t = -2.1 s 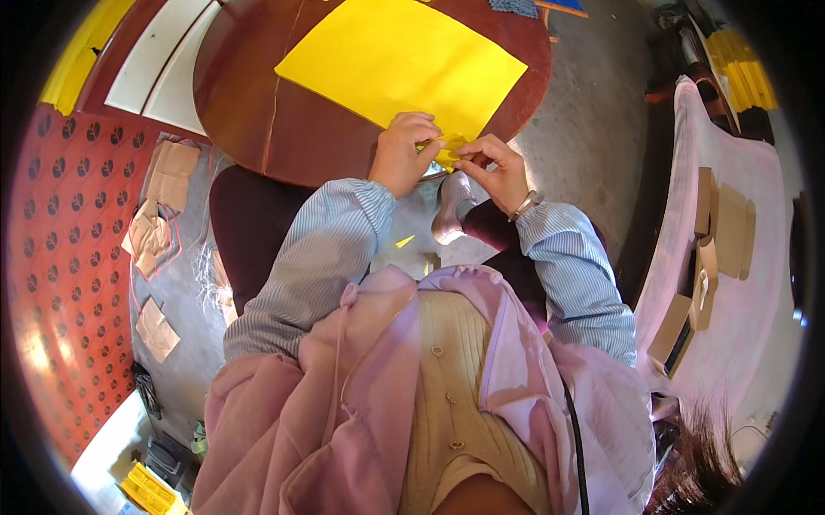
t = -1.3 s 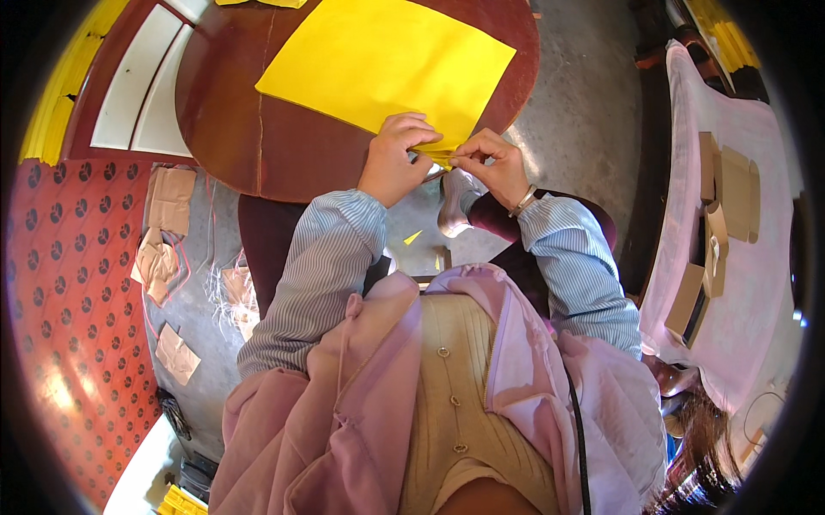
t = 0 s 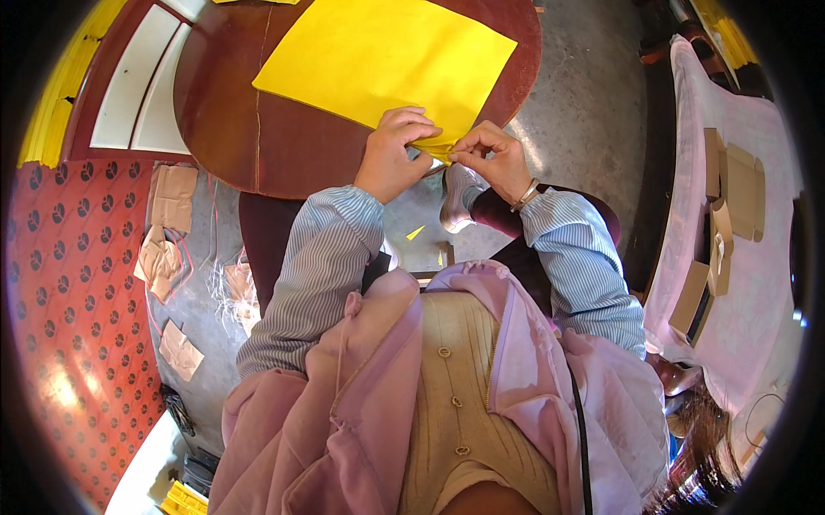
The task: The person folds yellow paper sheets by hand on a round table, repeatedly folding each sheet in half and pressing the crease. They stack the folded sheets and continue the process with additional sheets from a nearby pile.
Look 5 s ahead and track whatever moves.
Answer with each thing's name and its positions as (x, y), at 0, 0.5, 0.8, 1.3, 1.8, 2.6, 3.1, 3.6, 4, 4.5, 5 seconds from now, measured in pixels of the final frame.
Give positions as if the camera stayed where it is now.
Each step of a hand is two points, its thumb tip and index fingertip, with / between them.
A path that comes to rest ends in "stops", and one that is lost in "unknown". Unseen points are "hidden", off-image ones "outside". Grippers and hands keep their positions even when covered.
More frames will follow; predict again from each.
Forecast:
left hand: (424, 155)/(436, 132) (431, 155)/(435, 134) (429, 152)/(435, 134) (434, 148)/(438, 136) (434, 156)/(437, 143) (431, 140)/(426, 132) stops
right hand: (452, 157)/(457, 151) (453, 158)/(457, 151) (453, 157)/(457, 151) (488, 85)/(485, 79) outside (454, 160)/(452, 151) (451, 150)/(454, 143) stops

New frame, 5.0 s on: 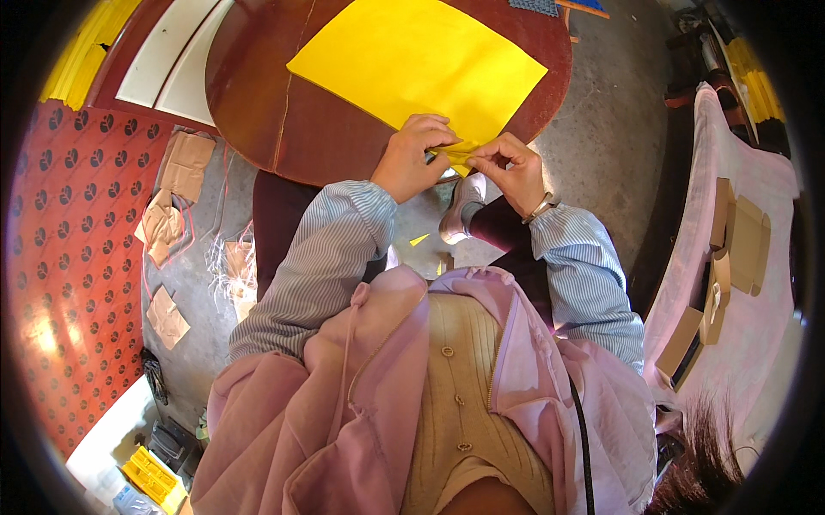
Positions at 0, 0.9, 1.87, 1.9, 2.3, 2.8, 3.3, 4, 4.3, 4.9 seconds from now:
right hand: (472, 163)/(476, 156) (472, 162)/(476, 155) (474, 163)/(475, 155) (474, 163)/(475, 154) (472, 161)/(474, 152) (473, 162)/(476, 154) (483, 164)/(486, 155) (472, 168)/(472, 163) (470, 162)/(470, 157) (476, 162)/(477, 135)

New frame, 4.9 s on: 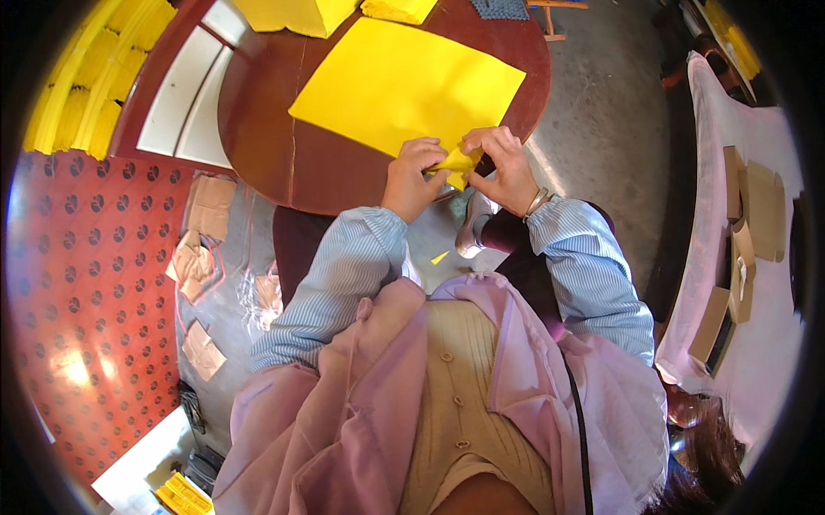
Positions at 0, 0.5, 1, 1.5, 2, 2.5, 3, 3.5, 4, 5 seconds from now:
thin bunch of yellow paper sheets: (409, 90) (397, 110) (400, 109) (400, 109) (399, 109) (398, 109) (400, 110) (402, 101) (399, 102) (304, 108)
flat stack of yellow paper sheets: (409, 93) (400, 113) (395, 116) (388, 153) stops
left hand: (445, 174)/(445, 157) (472, 179)/(469, 159) (323, 140)/(332, 123) (317, 140)/(303, 110) (313, 138)/(286, 108) (309, 140)/(279, 105) (341, 131)/(339, 105) (390, 131)/(357, 96) (345, 142)/(319, 123) (269, 100)/(275, 61)
right hand: (472, 175)/(468, 149) (474, 170)/(464, 151) (494, 155)/(488, 144) (500, 130)/(503, 127) (484, 142)/(509, 102) (491, 145)/(511, 105) (488, 140)/(508, 97) (390, 142)/(392, 108) (463, 136)/(471, 105) (449, 114)/(470, 74)

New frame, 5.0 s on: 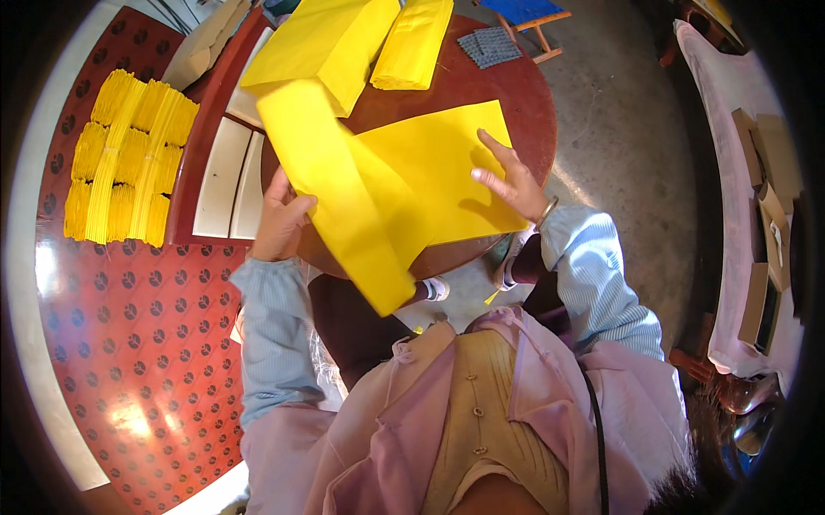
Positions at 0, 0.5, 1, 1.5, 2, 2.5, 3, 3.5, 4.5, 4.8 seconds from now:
thin bunch of yellow paper sheets: (344, 196) (424, 189) (430, 187) (435, 192) (428, 191) (423, 186) stops
left hand: (312, 194)/(308, 156) (408, 139)/(424, 117) (439, 195)/(435, 163) (450, 207)/(448, 170) (360, 240)/(366, 215) (365, 233)/(349, 207) (357, 220)/(330, 196) stops
right hand: (470, 178)/(481, 131) (469, 192)/(458, 183) (474, 215)/(468, 200) (512, 151)/(506, 126) (514, 183)/(499, 174) (519, 178)/(511, 161) (518, 172)/(520, 143) (519, 171)/(517, 135) stops

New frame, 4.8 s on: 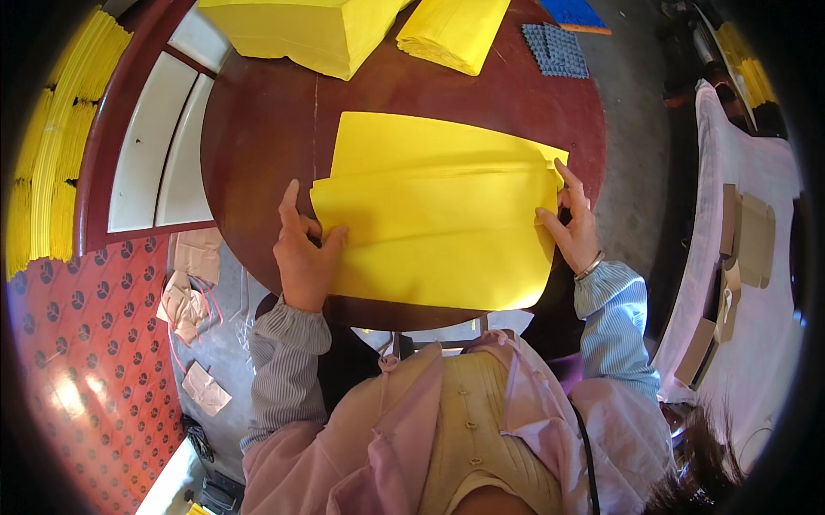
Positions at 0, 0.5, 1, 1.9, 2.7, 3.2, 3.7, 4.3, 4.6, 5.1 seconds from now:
thin bunch of yellow paper sheets: (438, 203) (440, 194) (435, 184) (435, 192) (435, 195) (434, 200) (435, 198) (438, 203) stops
left hand: (339, 234)/(296, 187) (391, 209)/(364, 173) (418, 199)/(377, 159) (400, 222)/(389, 224) (395, 217)/(390, 212) (387, 237)/(386, 227) (398, 217)/(397, 207) (370, 255)/(371, 241) (361, 241)/(358, 224) (390, 247)/(416, 221)
right hand: (542, 212)/(557, 165) (537, 206)/(548, 159) (449, 204)/(458, 161) (462, 227)/(467, 219) (485, 218)/(487, 211) (476, 228)/(473, 222) (472, 222)/(468, 206) (503, 229)/(507, 219) (533, 216)/(536, 205) (467, 237)/(459, 220)

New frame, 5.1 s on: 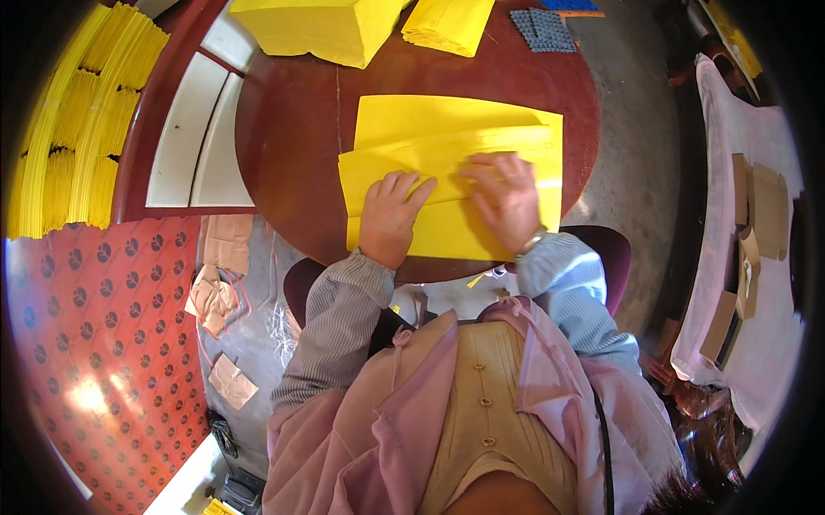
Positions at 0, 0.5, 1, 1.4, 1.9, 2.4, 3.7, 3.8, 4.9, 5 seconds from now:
thin bunch of yellow paper sheets: (447, 169) (449, 168) (453, 172) (447, 172) (449, 170) (456, 167) (458, 195) (459, 194) (317, 161) (302, 151)
left hand: (408, 207)/(430, 182) (388, 217)/(393, 206) (393, 201)/(390, 187) (401, 213)/(413, 199) (393, 207)/(399, 186) (444, 186)/(415, 139) (408, 192)/(357, 155) (405, 191)/(355, 155) (289, 156)/(294, 150) (278, 146)/(282, 143)
right hand: (477, 193)/(467, 176) (507, 194)/(510, 180) (540, 175)/(544, 172) (454, 202)/(449, 186) (477, 208)/(479, 191) (525, 194)/(531, 169) (509, 150)/(509, 117) (510, 147)/(508, 117) (364, 181)/(357, 167) (345, 170)/(342, 157)

